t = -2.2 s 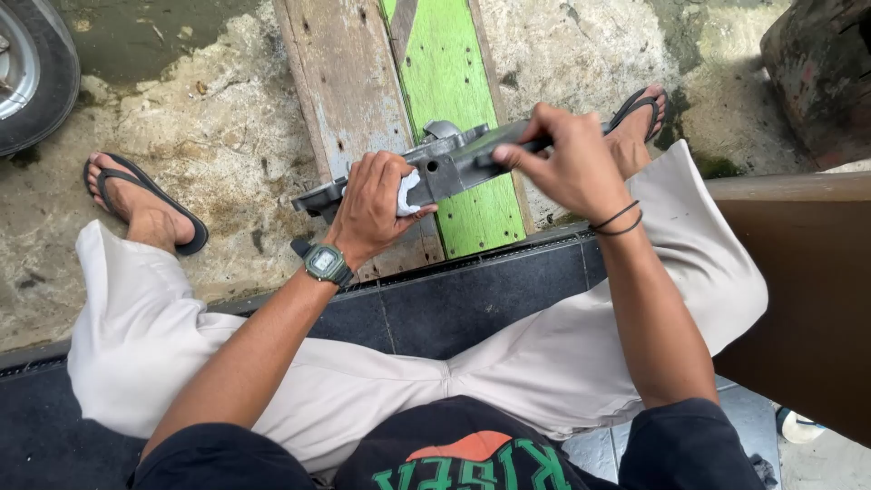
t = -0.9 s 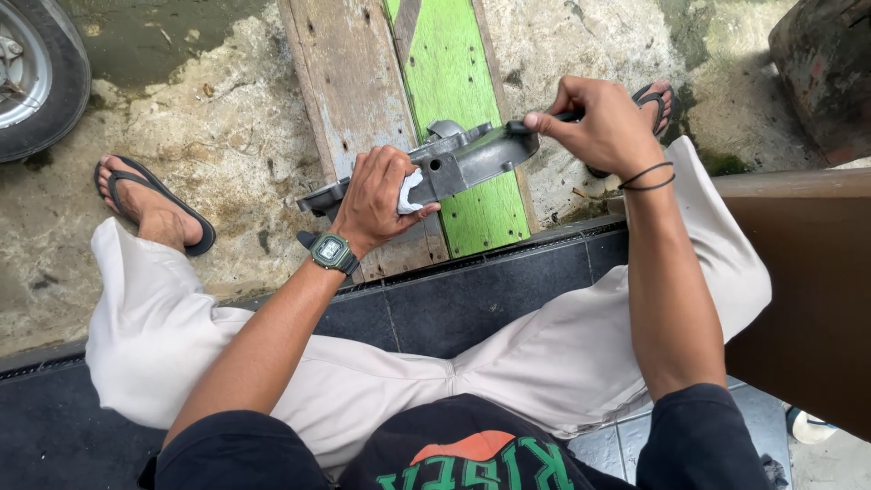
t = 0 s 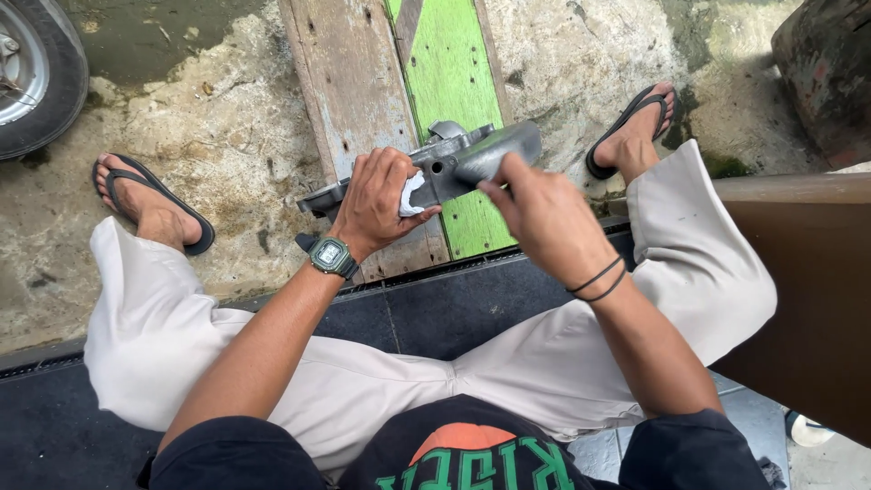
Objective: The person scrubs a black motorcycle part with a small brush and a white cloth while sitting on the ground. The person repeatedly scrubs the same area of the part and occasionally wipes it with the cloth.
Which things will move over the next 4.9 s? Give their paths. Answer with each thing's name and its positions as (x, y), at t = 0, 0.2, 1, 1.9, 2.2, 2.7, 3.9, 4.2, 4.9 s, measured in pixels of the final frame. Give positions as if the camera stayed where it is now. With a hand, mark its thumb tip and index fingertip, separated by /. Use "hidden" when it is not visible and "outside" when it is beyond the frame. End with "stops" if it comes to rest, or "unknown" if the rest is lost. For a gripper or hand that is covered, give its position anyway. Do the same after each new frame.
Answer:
dark gray motorcycle engine cover: (435, 174) (436, 174) (435, 175) (431, 176) (431, 175) (424, 173) (429, 165) (421, 160) (438, 141)
small black brush: (483, 174) (510, 156) (493, 170) (465, 194) (460, 191) (447, 166) (569, 147) (507, 157) (476, 145)
white cloth: (411, 195) (412, 195) (411, 196) (409, 196) (411, 195) (408, 190) (409, 184) (401, 185) (421, 178)
left hand: (442, 209)/(414, 180) (442, 206)/(413, 180) (437, 214)/(413, 180) (434, 212)/(413, 179) (436, 211)/(411, 179) (440, 207)/(409, 178) (442, 190)/(407, 171) (434, 184)/(397, 175) (452, 174)/(413, 167)
right hand: (487, 193)/(500, 189) (513, 166)/(529, 166) (489, 185)/(503, 180) (466, 194)/(479, 190) (470, 201)/(483, 200) (445, 180)/(465, 181) (569, 154)/(577, 149) (468, 177)/(493, 158) (454, 149)/(464, 154)

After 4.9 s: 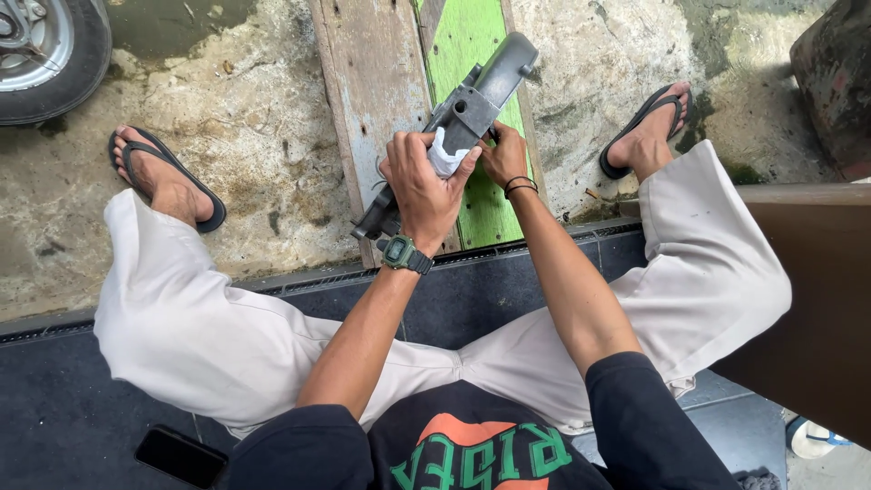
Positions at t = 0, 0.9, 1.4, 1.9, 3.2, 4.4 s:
dark gray motorcycle engine cover: (459, 125) (454, 118) (428, 110) (428, 109) (445, 109) (449, 101)
small black brush: (493, 135) (547, 101) (486, 121) (469, 141) (485, 138) hidden
white cloth: (444, 155) (440, 144) (413, 141) (414, 140) (436, 142) (439, 145)
left hand: (476, 152)/(436, 145) (470, 142)/(432, 138) (443, 130)/(408, 140) (443, 130)/(406, 141) (468, 137)/(425, 133) (449, 162)/(429, 131)
right hand: (471, 137)/(480, 143) (517, 126)/(526, 107) (462, 137)/(485, 125) (445, 149)/(467, 147) (471, 145)/(475, 145) (484, 110)/(469, 106)

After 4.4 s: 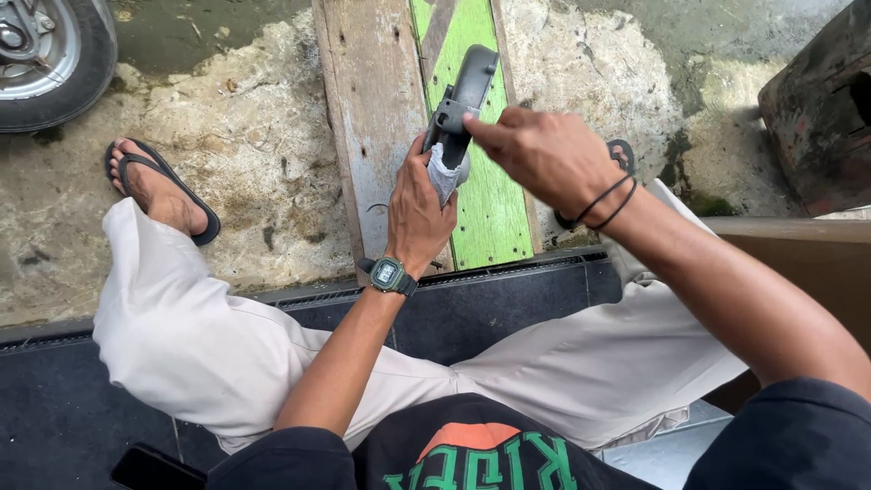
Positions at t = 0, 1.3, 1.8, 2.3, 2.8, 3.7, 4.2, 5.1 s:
dark gray motorcycle engine cover: (453, 133) (449, 141) (449, 142) (451, 141) (449, 143) (453, 150) (449, 162) (449, 161)
small black brush: hidden (504, 106) (490, 111) (504, 93) (505, 86) (491, 109) (473, 146) (470, 151)
white cloth: (442, 173) (440, 183) (441, 186) (443, 185) (444, 186) (445, 194) (440, 208) (439, 208)
left hand: (451, 189)/(433, 160) (456, 197)/(425, 165) (466, 194)/(424, 154) (461, 194)/(429, 162) (462, 194)/(430, 163) (448, 208)/(432, 176) (449, 224)/(425, 191) (452, 221)/(424, 190)
right hand: (489, 145)/(474, 140) (527, 114)/(528, 105) (517, 127)/(510, 117) (532, 98)/(527, 79) (485, 81)/(513, 92) (494, 68)/(538, 94) (481, 112)/(518, 128) (482, 120)/(514, 130)

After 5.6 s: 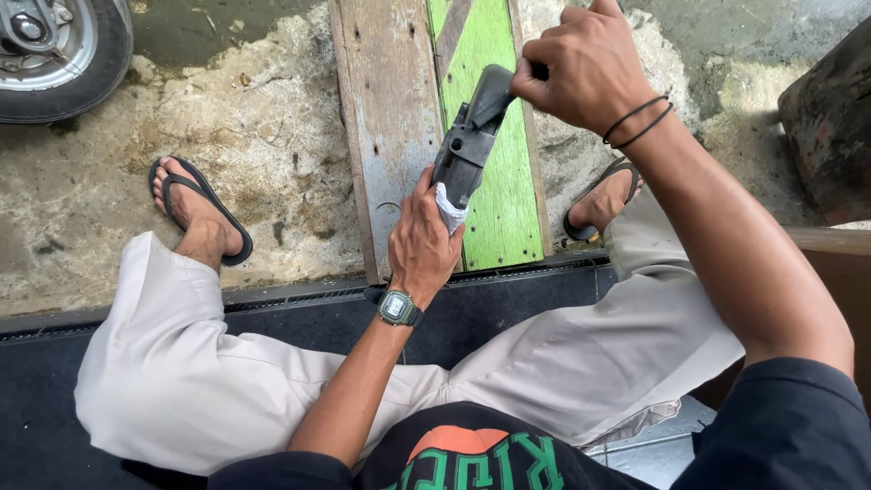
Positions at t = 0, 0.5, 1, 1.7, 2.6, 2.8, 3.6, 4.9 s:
small black brush: (504, 103) (493, 117) (506, 94) (501, 102) (505, 104) (496, 120) (495, 156) (477, 142)
right hand: (524, 63)/(544, 86) (502, 80)/(538, 105) (519, 55)/(549, 92) (518, 63)/(549, 102) (521, 104)/(545, 130) (506, 124)/(542, 134) (525, 169)/(537, 168) (497, 157)/(512, 161)

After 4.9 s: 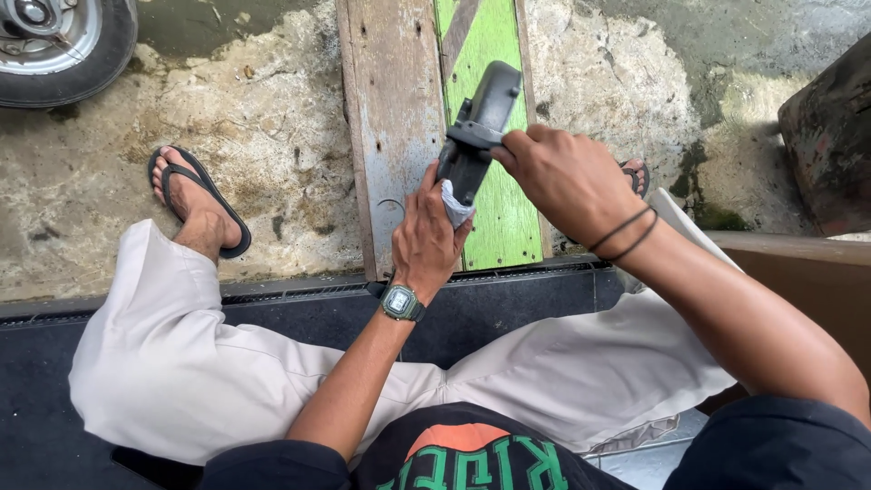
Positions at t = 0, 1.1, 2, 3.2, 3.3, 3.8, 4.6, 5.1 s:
dark gray motorcycle engine cover: (464, 159) (461, 158) (487, 177) (465, 163) (463, 160) (459, 161) (448, 161) (444, 155)
small black brush: (482, 140) (512, 125) (516, 181) (522, 114) (555, 83) (497, 163) (487, 164) (483, 167)
white cloth: (456, 206) (448, 205) (465, 221) (447, 209) (443, 205) (445, 207) (434, 208) (435, 204)
left hand: (472, 209)/(444, 183) (461, 217)/(431, 166) (477, 230)/(452, 173) (457, 216)/(433, 164) (458, 209)/(428, 161) (453, 213)/(430, 160) (443, 213)/(418, 162) (445, 206)/(416, 158)
right hand: (501, 156)/(515, 161) (533, 138)/(547, 130) (524, 170)/(575, 189) (525, 110)/(572, 123) (537, 101)/(570, 118) (476, 184)/(490, 168) (464, 187)/(481, 177) (459, 188)/(484, 180)

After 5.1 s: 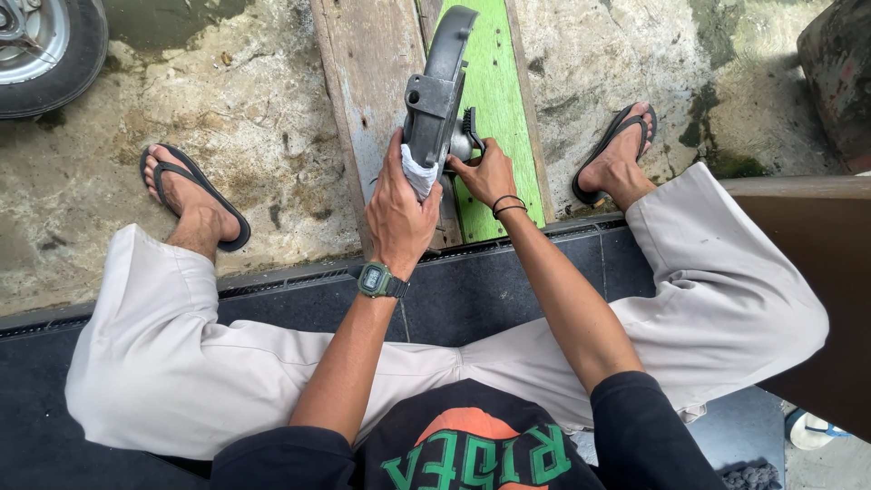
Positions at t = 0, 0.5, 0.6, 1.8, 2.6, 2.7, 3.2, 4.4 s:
dark gray motorcycle engine cover: (427, 122) (432, 127) (427, 127) (410, 121) (443, 138) (448, 137) (435, 121) (425, 145)
small black brush: (474, 132) (479, 128) (475, 127) (466, 138) (474, 149) (480, 149) (555, 15) (478, 116)
white cloth: (419, 174) (420, 178) (414, 180) (401, 175) (434, 189) (439, 189) (430, 175) (410, 200)
left hand: (430, 176)/(394, 127) (430, 184)/(396, 132) (424, 185)/(392, 133) (416, 177)/(377, 133) (449, 196)/(407, 143) (453, 196)/(411, 144) (446, 181)/(401, 135) (426, 206)/(388, 155)
right hand: (450, 157)/(476, 147) (469, 149)/(480, 128) (469, 145)/(480, 125) (443, 153)/(464, 141) (456, 146)/(465, 135) (458, 147)/(465, 141) (544, 42)/(540, 33) (476, 121)/(477, 116)

